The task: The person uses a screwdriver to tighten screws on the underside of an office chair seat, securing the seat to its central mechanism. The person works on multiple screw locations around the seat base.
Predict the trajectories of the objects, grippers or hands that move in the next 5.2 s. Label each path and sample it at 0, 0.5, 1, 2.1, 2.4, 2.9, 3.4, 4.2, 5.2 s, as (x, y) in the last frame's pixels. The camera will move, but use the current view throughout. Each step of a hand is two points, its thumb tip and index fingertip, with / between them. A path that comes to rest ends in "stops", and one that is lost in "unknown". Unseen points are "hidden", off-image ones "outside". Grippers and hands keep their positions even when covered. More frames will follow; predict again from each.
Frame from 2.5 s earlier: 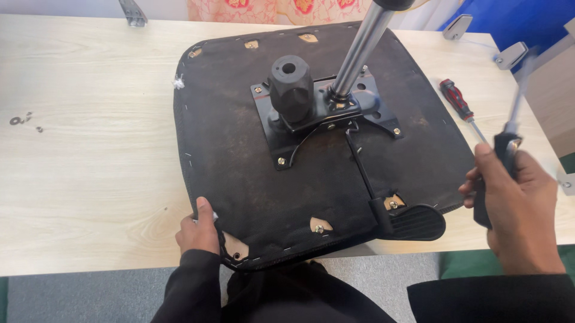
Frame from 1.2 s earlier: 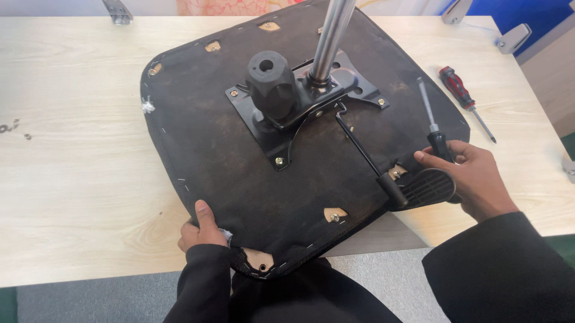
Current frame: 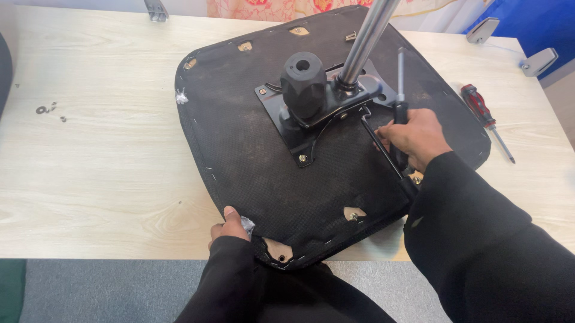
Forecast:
black-handled screwdriver: (401, 111) (436, 108) (330, 201) (339, 204) (343, 207) (340, 206) (343, 216) (332, 259) (346, 267)
small silver screw: hidden hidden (296, 227) (278, 233) (266, 231) (285, 249) (280, 256) hidden (284, 258)
left hand: (227, 208)/(225, 228) (253, 204)/(209, 218) (298, 236)/(300, 210) (281, 239)/(280, 228) (261, 226)/(265, 218) (281, 251)/(289, 242) (274, 256)/(286, 250) (288, 268)/(288, 256) (286, 267)/(279, 259)
right hand: (381, 131)/(384, 132) (387, 136)/(400, 138) (302, 221)/(314, 222) (310, 225)/(324, 227) (313, 229)/(328, 231) (311, 228)/(326, 228) (318, 241)/(333, 243) (349, 293)/(347, 262) (368, 300)/(372, 261)

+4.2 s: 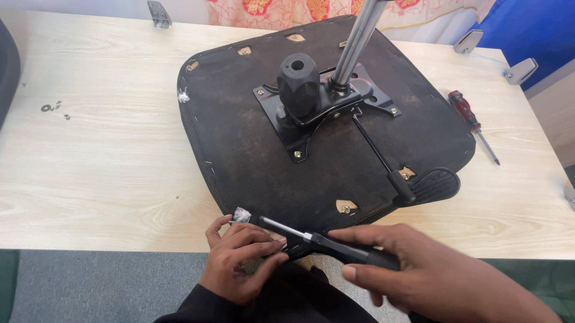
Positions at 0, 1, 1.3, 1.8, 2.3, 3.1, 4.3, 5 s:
black-handled screwdriver: (325, 244) (337, 246) (330, 249) (324, 251) (323, 249) (318, 252) (298, 256) (294, 252)
left hand: (283, 258)/(284, 246) (281, 257)/(275, 250) (282, 259)/(277, 250) (283, 261)/(278, 251) (282, 260)/(277, 249) (283, 262)/(278, 254) (280, 267)/(277, 250) (276, 261)/(270, 254)
right hand: (340, 273)/(339, 248) (357, 274)/(361, 241) (335, 279)/(339, 244) (349, 283)/(340, 245) (343, 281)/(344, 249) (312, 270)/(328, 242) (298, 284)/(304, 243) (279, 290)/(261, 255)

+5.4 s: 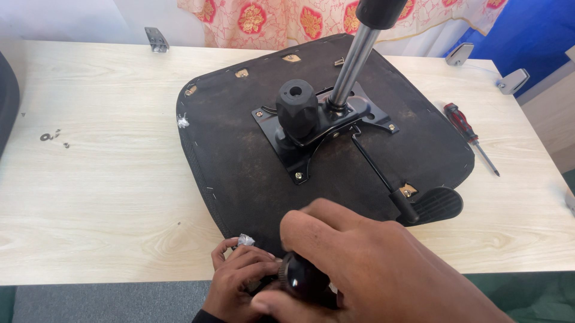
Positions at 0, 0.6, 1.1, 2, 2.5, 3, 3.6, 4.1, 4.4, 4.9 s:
black office chair seat with mechanism: (320, 153) (320, 153) (320, 153) (317, 146) (318, 140) stops
black-handled screwdriver: (296, 275) (298, 267) (298, 251) (303, 227) (300, 221) (306, 224) (302, 230) (305, 226) (294, 237) (294, 242)
small silver screw: hidden (279, 276) (281, 266) (281, 266) (283, 255) (282, 254) stops
left hand: (281, 286)/(278, 272) (284, 286)/(280, 272) (288, 293)/(283, 259) (290, 271)/(253, 203) (289, 268)/(280, 245) (287, 268)/(284, 250) (290, 263)/(283, 255) (291, 259)/(283, 251) (291, 262)/(282, 251) (291, 264)/(284, 250)
right hand: (278, 300)/(301, 259) (280, 297)/(269, 252) (312, 269)/(276, 244) (329, 237)/(290, 204) (296, 240)/(280, 191) (305, 252)/(288, 195) (287, 259)/(269, 211) (293, 254)/(293, 211) (310, 255)/(271, 225) (308, 259)/(259, 222)

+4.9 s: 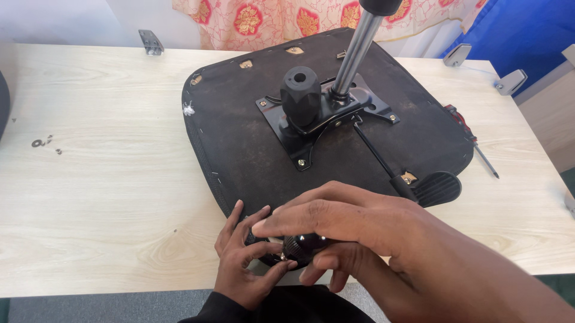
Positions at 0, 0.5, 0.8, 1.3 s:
right hand: (316, 265)/(265, 227) (312, 266)/(280, 238) (309, 268)/(279, 231) (323, 260)/(281, 239)

